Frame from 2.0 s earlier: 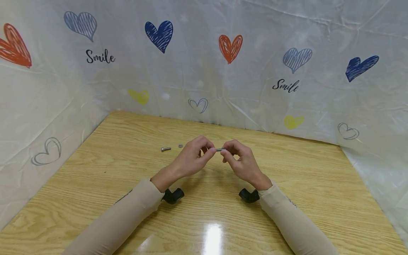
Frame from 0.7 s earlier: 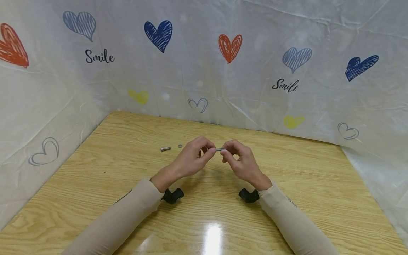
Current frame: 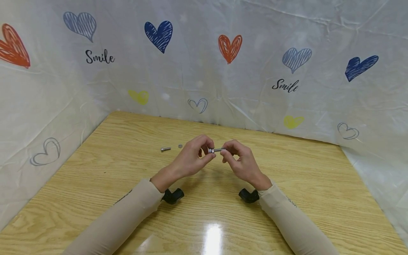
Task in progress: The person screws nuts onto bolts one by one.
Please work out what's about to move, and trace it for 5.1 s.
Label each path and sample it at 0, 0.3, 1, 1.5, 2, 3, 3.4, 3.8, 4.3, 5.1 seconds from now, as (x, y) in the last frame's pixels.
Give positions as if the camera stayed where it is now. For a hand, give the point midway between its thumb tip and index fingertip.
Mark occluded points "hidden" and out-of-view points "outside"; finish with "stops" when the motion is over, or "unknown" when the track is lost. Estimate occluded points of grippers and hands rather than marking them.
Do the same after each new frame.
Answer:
silver bolt: (218, 150) (219, 149) (218, 150) (218, 150) (219, 150) (218, 153) (219, 153) (221, 153) (223, 148) (226, 147)
silver hex nut: (212, 151) (213, 149) (212, 151) (212, 150) (213, 150) (213, 152) (214, 153) (216, 152) (218, 148) (222, 147)
right hand: (209, 151) (210, 150) (209, 150) (210, 150) (210, 150) (209, 154) (211, 154) (212, 154) (214, 149) (217, 148)

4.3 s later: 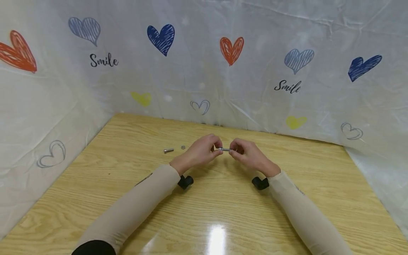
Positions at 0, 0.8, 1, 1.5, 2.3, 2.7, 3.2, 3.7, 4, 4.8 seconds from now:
left hand: (209, 150) (211, 148) (211, 149) (210, 151) (210, 148) (209, 150) (204, 153) (195, 154) (185, 152) (166, 148)
right hand: (217, 151) (220, 149) (219, 150) (218, 152) (220, 149) (219, 150) (214, 153) (206, 154) (199, 153) (182, 147)

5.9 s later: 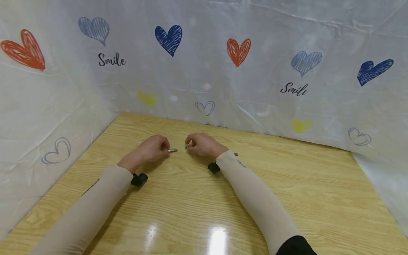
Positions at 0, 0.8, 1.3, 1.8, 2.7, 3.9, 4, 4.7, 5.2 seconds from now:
silver bolt: (172, 151) (173, 151) (175, 150) (183, 148) (203, 153) (221, 153) (222, 153) (225, 155) (226, 154)
silver hex nut: (187, 147) (186, 148) (188, 147) (196, 145) (214, 153) (229, 154) (229, 154) (232, 156) (232, 156)
left hand: (159, 150) (158, 152) (162, 150) (169, 149) (189, 153) (205, 153) (206, 153) (210, 154) (210, 154)
right hand: (175, 146) (176, 149) (177, 147) (185, 146) (201, 152) (216, 155) stops

